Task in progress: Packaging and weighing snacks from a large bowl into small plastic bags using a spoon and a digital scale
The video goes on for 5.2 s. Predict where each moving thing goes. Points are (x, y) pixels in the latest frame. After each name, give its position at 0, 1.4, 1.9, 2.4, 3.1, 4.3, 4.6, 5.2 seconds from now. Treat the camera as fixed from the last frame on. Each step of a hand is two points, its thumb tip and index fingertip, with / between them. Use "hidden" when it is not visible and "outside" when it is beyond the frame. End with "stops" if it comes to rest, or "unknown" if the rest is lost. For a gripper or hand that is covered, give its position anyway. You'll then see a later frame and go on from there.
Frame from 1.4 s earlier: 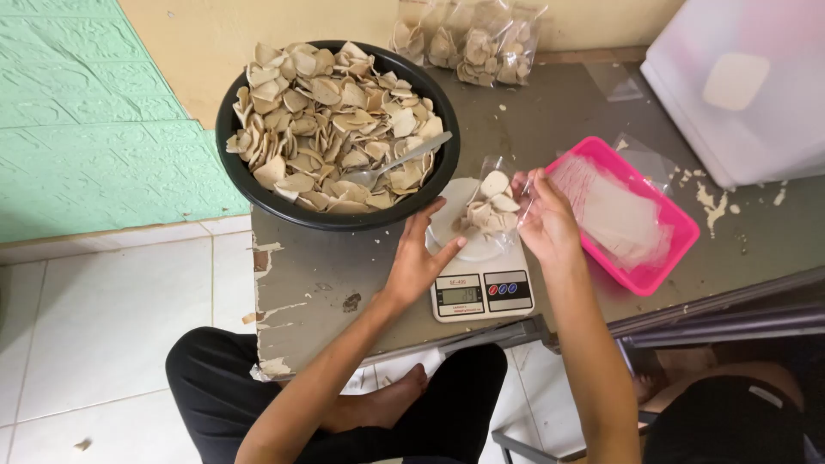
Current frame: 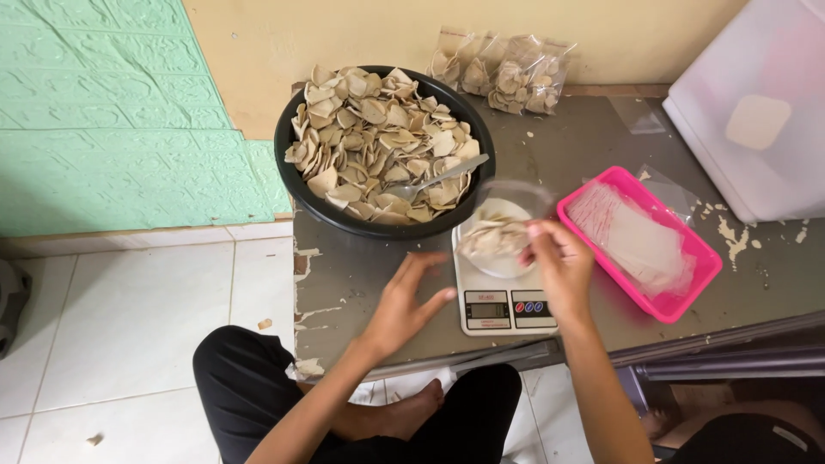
clear plastic bag of chips: (496, 235) (477, 77) (477, 77) (477, 77) (477, 77) (479, 114) (477, 115) (476, 99)
small clear plastic bag: hidden hidden hidden hidden (485, 197) (370, 280) stops
left hand: (453, 293)/(444, 261) (326, 335)/(322, 320) (331, 314)/(324, 298) (333, 319)/(328, 302) (449, 214)/(430, 183) (333, 273)/(333, 269) stops
right hand: (535, 231)/(529, 225) (501, 79)/(504, 79) (593, 132)/(585, 123) (608, 223)/(621, 223) (504, 189)/(477, 171) (484, 144)/(478, 131) (480, 139)/(475, 130) (492, 80)/(489, 85)

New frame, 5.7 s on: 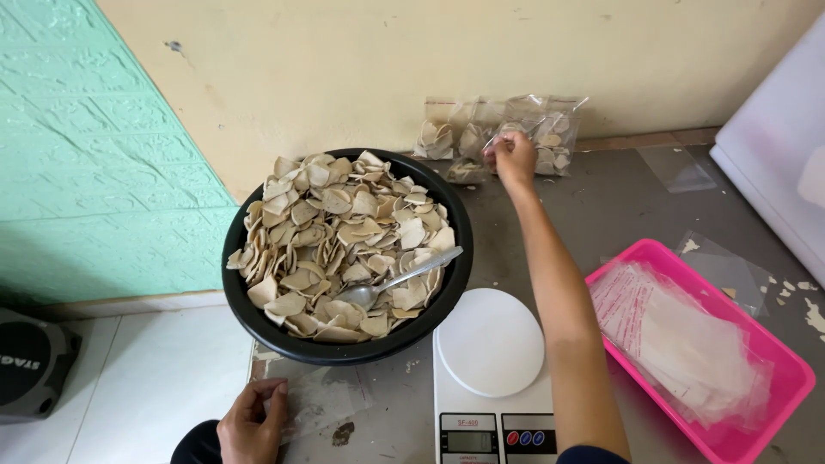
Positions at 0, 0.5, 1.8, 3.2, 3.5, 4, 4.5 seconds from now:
clear plastic bag of chips: (472, 165) (482, 154) (197, 275) (230, 257) (248, 259) (392, 295) (493, 356)
metal spoon: (397, 280) (397, 280) (378, 297) (389, 223) (388, 293) (392, 294) (396, 295)
left hand: (280, 387)/(282, 385) (296, 391)/(282, 359) (156, 267)/(192, 263) (192, 270)/(222, 248) (212, 266)/(251, 252) (276, 320)/(283, 263) (155, 371)/(152, 341)
right hand: (498, 138)/(495, 138) (518, 125)/(524, 120) (379, 298)/(378, 301) (396, 229)/(398, 237) (390, 286)/(398, 283) (467, 268)/(457, 264) (525, 326)/(522, 317)

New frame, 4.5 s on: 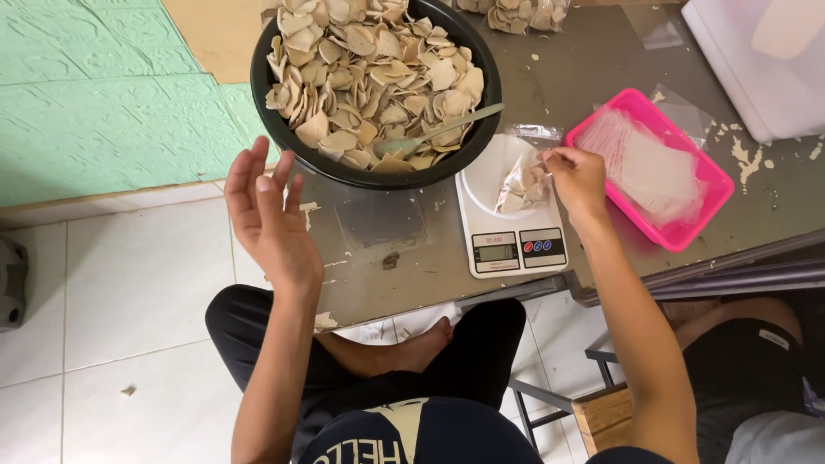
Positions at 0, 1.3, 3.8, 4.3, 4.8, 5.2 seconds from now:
clear plastic bag of chips: (522, 178) (519, 178) outside outside stops
left hand: (262, 180)/(245, 158) (284, 203)/(294, 193) unknown
right hand: (544, 156)/(540, 149) (547, 138)/(554, 146) (494, 6)/outside outside outside outside

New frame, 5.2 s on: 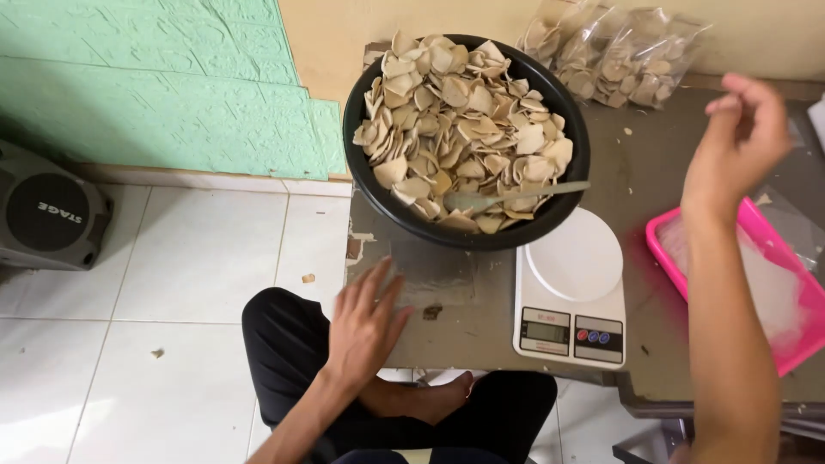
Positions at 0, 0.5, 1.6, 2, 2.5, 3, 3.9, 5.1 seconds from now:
small clear plastic bag: (433, 268) (450, 294) (420, 288) (392, 277) (421, 280) (426, 281) (414, 301) (332, 249)
metal spoon: (513, 196) (513, 196) (513, 196) (513, 196) (513, 196) (513, 196) (513, 196) (491, 190)
left hand: (413, 307)/(400, 274) (422, 303)/(423, 304) (411, 297)/(401, 301) (414, 328)/(433, 302) (410, 314)/(409, 313) (431, 333)/(433, 294) (409, 332)/(417, 275) (280, 226)/(302, 189)
right hand: (734, 104)/(727, 82) (514, 307)/(498, 289) (482, 282)/(469, 282) (441, 308)/(426, 311) (431, 373)/(419, 357) (472, 348)/(470, 305) (438, 348)/(429, 297) (525, 195)/(526, 193)

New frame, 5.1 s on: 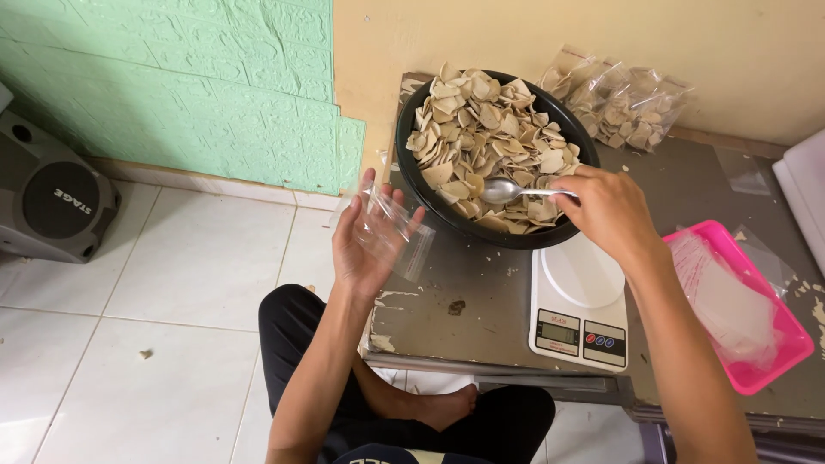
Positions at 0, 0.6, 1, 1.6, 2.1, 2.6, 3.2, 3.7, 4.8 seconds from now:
small clear plastic bag: (384, 232) (399, 221) (406, 198) (427, 148) (449, 153) (439, 141) (420, 152) (409, 154) (429, 149)
metal spoon: (526, 192) (507, 198) (517, 198) (541, 168) (512, 161) (564, 134) (540, 204) (511, 200) (529, 163)
left hand: (356, 200)/(371, 173) (369, 187)/(383, 170) (372, 160)/(386, 145) (405, 111)/(403, 103) (408, 119)/(430, 118) (388, 113)/(413, 113) (371, 120)/(392, 121) (363, 124)/(383, 124) (384, 118)/(400, 120)
right hand: (556, 198)/(556, 197) (516, 201)/(512, 196) (523, 195)/(522, 191) (584, 168)/(580, 171) (530, 161)/(527, 162) (602, 136)/(618, 143) (550, 205)/(549, 212) (520, 196)/(517, 199) (552, 170)/(552, 170)

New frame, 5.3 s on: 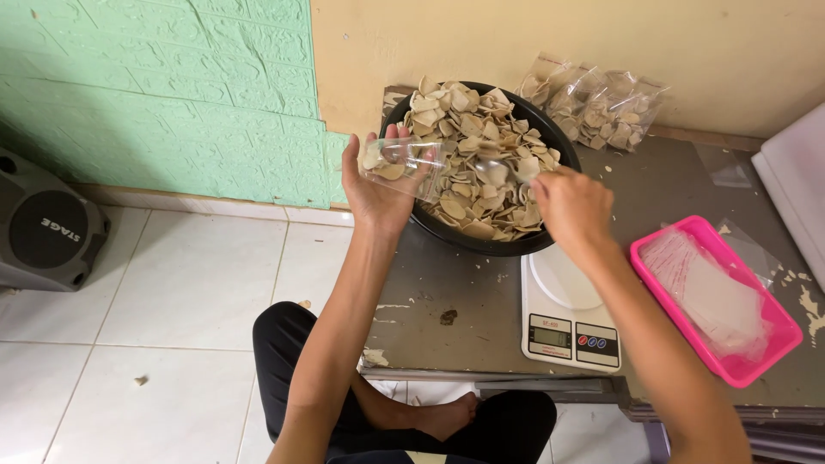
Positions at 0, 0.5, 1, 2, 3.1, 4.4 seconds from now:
small clear plastic bag: (402, 165) (397, 169) (403, 172) (415, 160) (444, 146) (439, 146)
metal spoon: (511, 178) (505, 197) (479, 190) (515, 187) (512, 151) (510, 152)
left hand: (355, 135)/(373, 133) (349, 138)/(368, 137) (356, 141)/(374, 141) (372, 132)/(387, 130) (402, 122)/(430, 128) (387, 120)/(425, 127)
right hand: (534, 190)/(534, 194) (520, 196)/(517, 196) (459, 180)/(504, 197) (501, 180)/(546, 200) (506, 133)/(561, 160) (519, 158)/(535, 172)

